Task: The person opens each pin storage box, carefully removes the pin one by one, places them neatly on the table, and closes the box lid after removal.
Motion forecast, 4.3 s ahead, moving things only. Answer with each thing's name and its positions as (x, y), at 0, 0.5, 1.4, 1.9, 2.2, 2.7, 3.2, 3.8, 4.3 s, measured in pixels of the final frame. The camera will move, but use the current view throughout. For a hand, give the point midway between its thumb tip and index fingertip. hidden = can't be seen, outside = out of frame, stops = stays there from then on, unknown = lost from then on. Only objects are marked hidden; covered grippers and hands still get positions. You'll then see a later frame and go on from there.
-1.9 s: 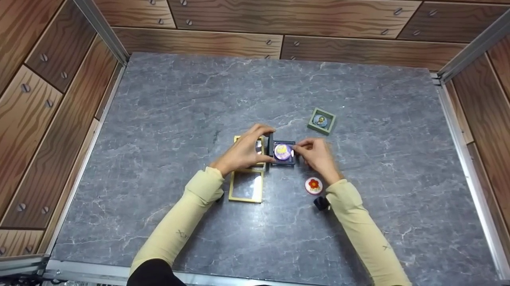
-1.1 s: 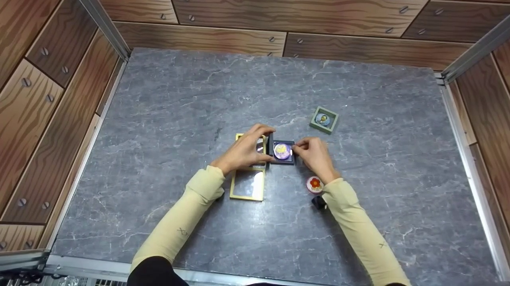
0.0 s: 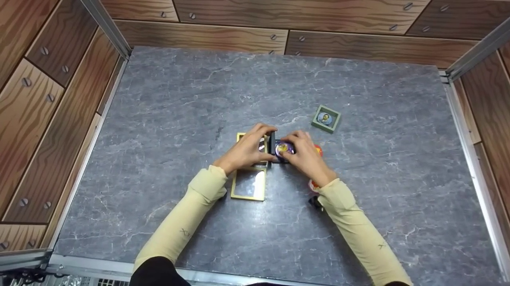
purple and yellow round pin: (283, 149) (282, 150) (296, 148) (326, 152) (337, 152) (342, 153) stops
right hand: (288, 151) (285, 155) (298, 151) (326, 154) (337, 154) (343, 155) (345, 156) (343, 155) (338, 148)

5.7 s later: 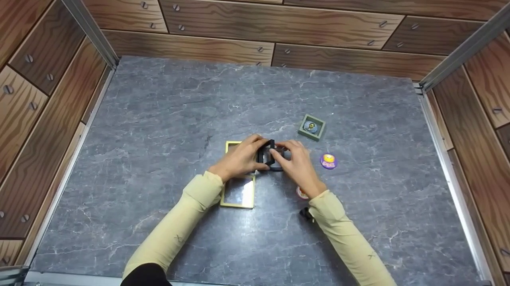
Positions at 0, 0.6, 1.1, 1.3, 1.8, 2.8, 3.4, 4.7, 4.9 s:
black square pin box: (270, 156) (273, 158) (275, 158) (276, 158) (278, 159) (280, 159) (280, 163) stops
left hand: (276, 157) (280, 158) (283, 160) (284, 162) (284, 166) (287, 162) (299, 153) (317, 135) (317, 134)
right hand: (280, 151) (285, 154) (288, 157) (289, 158) (290, 163) (293, 160) (301, 163) (321, 157) (324, 157)

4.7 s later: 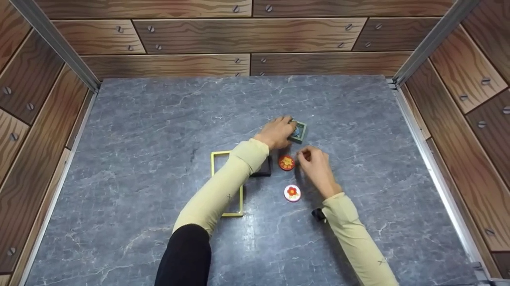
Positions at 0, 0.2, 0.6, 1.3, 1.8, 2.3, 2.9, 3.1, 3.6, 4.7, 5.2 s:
green square pin box: (296, 132) (296, 131) (298, 132) (299, 133) (297, 136) (295, 139) (293, 142) (294, 144) (290, 147) (286, 157) (282, 159)
blue round cartoon pin: (296, 132) (296, 131) hidden hidden hidden (293, 139) (293, 143) (293, 144) (288, 147) (284, 157) (279, 159)
left hand: (300, 137) (299, 136) (302, 135) (308, 133) (306, 137) (306, 141) (304, 145) (305, 147) (300, 148) (298, 159) (292, 160)
right hand: (305, 158) (307, 158) (311, 156) (313, 153) (312, 150) (311, 149) (309, 148) (309, 147) (304, 149) (298, 155) (297, 158)

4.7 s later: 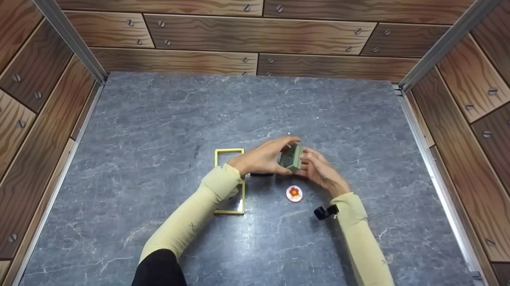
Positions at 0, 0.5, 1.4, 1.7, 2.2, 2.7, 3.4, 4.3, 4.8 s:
green square pin box: (290, 157) (286, 159) (273, 165) (272, 167) (270, 170) (270, 174) (267, 183) (264, 192) (262, 192)
blue round cartoon pin: (288, 157) (283, 159) (271, 164) (269, 166) (268, 169) (267, 173) (268, 185) (264, 192) (263, 192)
left hand: (302, 160) (296, 161) (286, 168) (283, 170) (282, 173) (281, 175) (269, 183) (262, 192) (260, 192)
right hand: (302, 156) (300, 159) (291, 163) (289, 166) (285, 172) (284, 178) (283, 187) (280, 194) (278, 194)

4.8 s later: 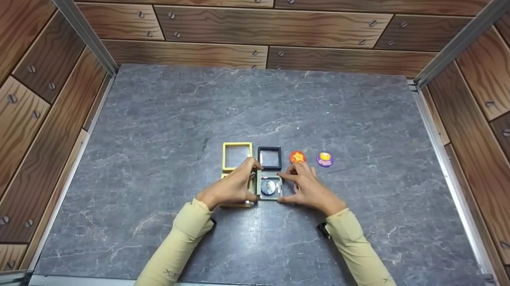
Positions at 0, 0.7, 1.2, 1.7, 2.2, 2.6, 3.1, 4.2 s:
blue round cartoon pin: (269, 187) (269, 187) (271, 187) (271, 187) (269, 186) (269, 186) (279, 183) (316, 182)
right hand: (285, 189) (283, 186) (271, 190) (272, 191) (271, 193) (274, 193) (282, 186) (316, 184)

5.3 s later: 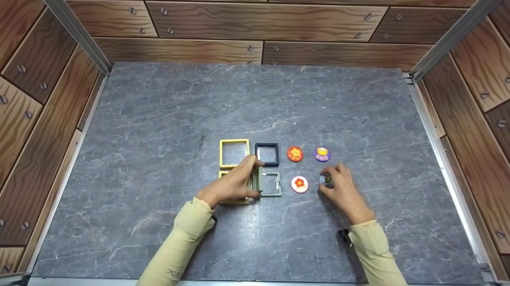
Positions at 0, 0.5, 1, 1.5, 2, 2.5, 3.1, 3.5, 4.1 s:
left hand: (269, 184) (269, 183) (269, 183) (267, 184) (268, 184) (270, 184) (276, 184) stops
right hand: (327, 183) (328, 182) (317, 176) (292, 171) (272, 170) (269, 173) (281, 175) (283, 176) (286, 178)

